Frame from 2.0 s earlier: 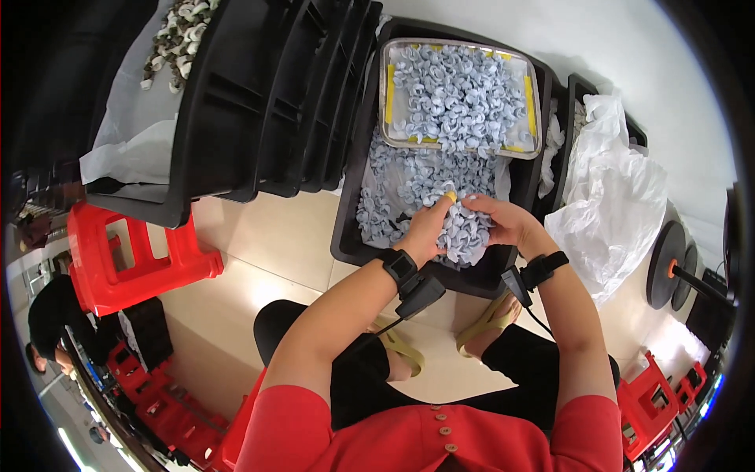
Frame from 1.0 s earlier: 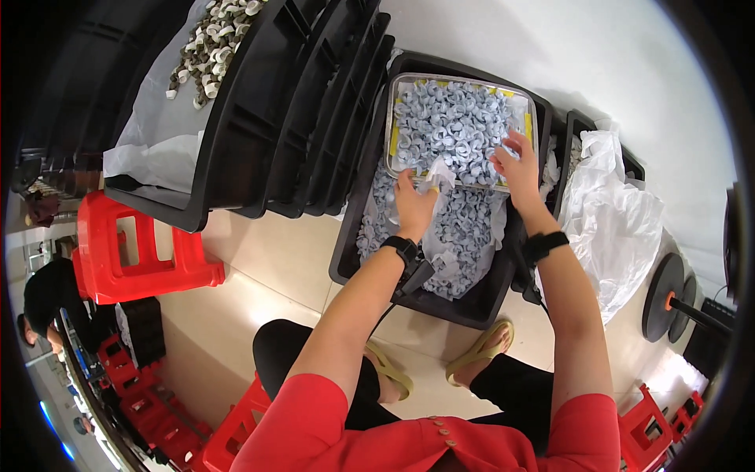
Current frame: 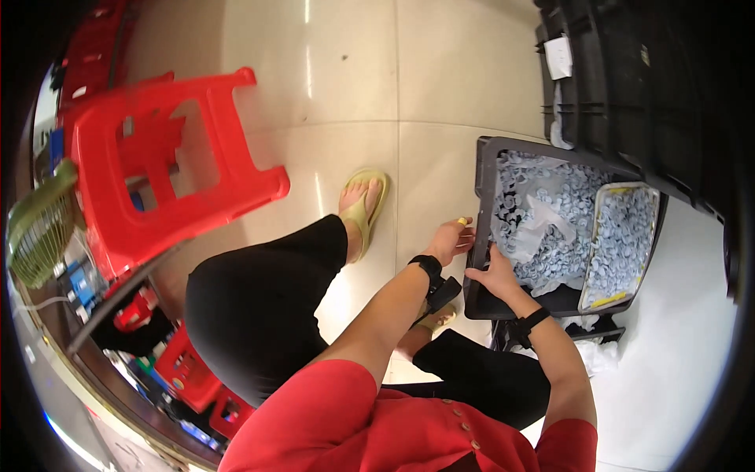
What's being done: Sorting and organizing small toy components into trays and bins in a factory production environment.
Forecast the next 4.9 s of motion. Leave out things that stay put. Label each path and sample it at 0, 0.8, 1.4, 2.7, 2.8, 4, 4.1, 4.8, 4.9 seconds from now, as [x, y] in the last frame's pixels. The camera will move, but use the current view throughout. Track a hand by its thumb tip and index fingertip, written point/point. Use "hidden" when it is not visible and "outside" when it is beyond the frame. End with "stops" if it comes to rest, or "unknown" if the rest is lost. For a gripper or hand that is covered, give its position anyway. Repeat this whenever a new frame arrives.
black plastic bin of pale blue parts: [564, 231] [555, 227] [560, 231] [562, 191] [548, 198] [477, 163] [472, 156] [480, 162] [478, 161]
metal tray with yellow tape: [621, 245] [613, 252] [617, 258] [605, 206] [590, 212] [502, 181] stops
left hand: [464, 220]/[474, 223] [479, 256]/[481, 239] [499, 233]/[505, 228] [451, 170]/[458, 172] [438, 174]/[448, 177] [355, 93]/[344, 105] [348, 93]/[335, 101] [372, 114]/[341, 104] [371, 115]/[339, 103]
right hand: [471, 270]/[486, 245] [484, 273]/[493, 248] [490, 269]/[501, 245] [638, 233]/[638, 229] [629, 229]/[629, 226] [596, 218]/[584, 220] [597, 213]/[585, 215] [591, 228]/[585, 224] [589, 226]/[583, 224]

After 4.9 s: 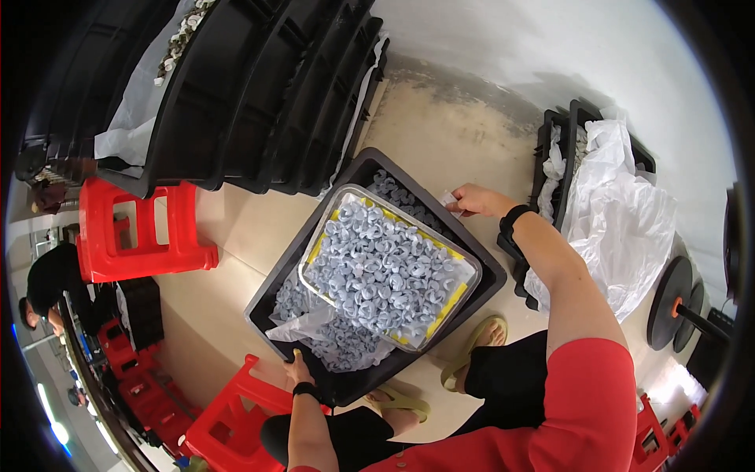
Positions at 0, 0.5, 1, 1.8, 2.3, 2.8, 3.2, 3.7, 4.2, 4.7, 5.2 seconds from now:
black plastic bin of pale blue parts: [374, 278] [371, 280] [394, 260] [416, 210] [372, 282] stops
metal tray with yellow tape: [389, 268] [390, 267] [420, 227] [439, 153] [423, 182] stops
small white paper label: [451, 202] [457, 203] [458, 162] [466, 129] [401, 282] [352, 365] outside hidden hidden hidden hidden
left hand: [298, 350]/[286, 357] [307, 356]/[302, 361] [355, 353]/[359, 354] [408, 317]/[408, 319] [358, 341]/[346, 317] [245, 410]/[250, 407] outside unknown
right hand: [448, 207]/[447, 209] [458, 200]/[454, 201] [455, 163]/[450, 161] [455, 136]/[454, 133] [360, 307]/[364, 298] [277, 413]/[283, 406] outside unknown

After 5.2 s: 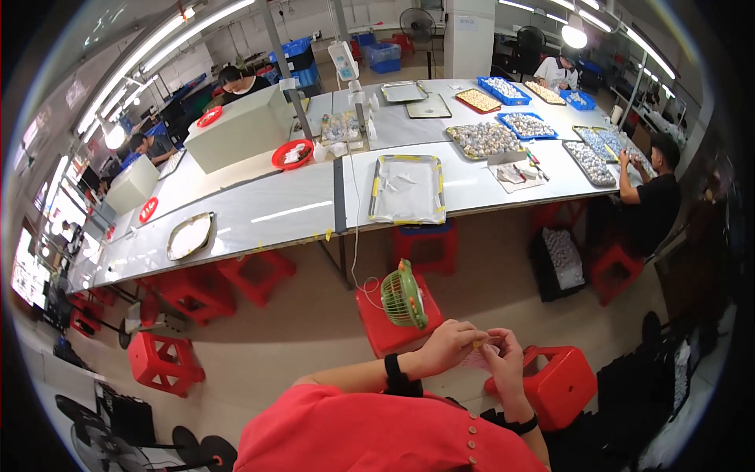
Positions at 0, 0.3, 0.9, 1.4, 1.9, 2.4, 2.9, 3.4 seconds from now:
small white paper label: [478, 356] [488, 339] [472, 269] [440, 232] [446, 224] [446, 225] [447, 230] hidden
left hand: [475, 344]/[488, 335] [489, 313]/[496, 304] [476, 237]/[467, 222] [422, 363]/[410, 354] [414, 361]/[401, 352] [411, 374]/[399, 364] [373, 358]/[370, 347] [378, 341]/[383, 335]
right hand: [485, 343]/[491, 332] [494, 318]/[498, 309] [486, 240]/[485, 240] [449, 214]/[450, 215] [448, 213]/[455, 203] [452, 215]/[461, 200] [506, 337]/[511, 332] [411, 450]/[410, 454]

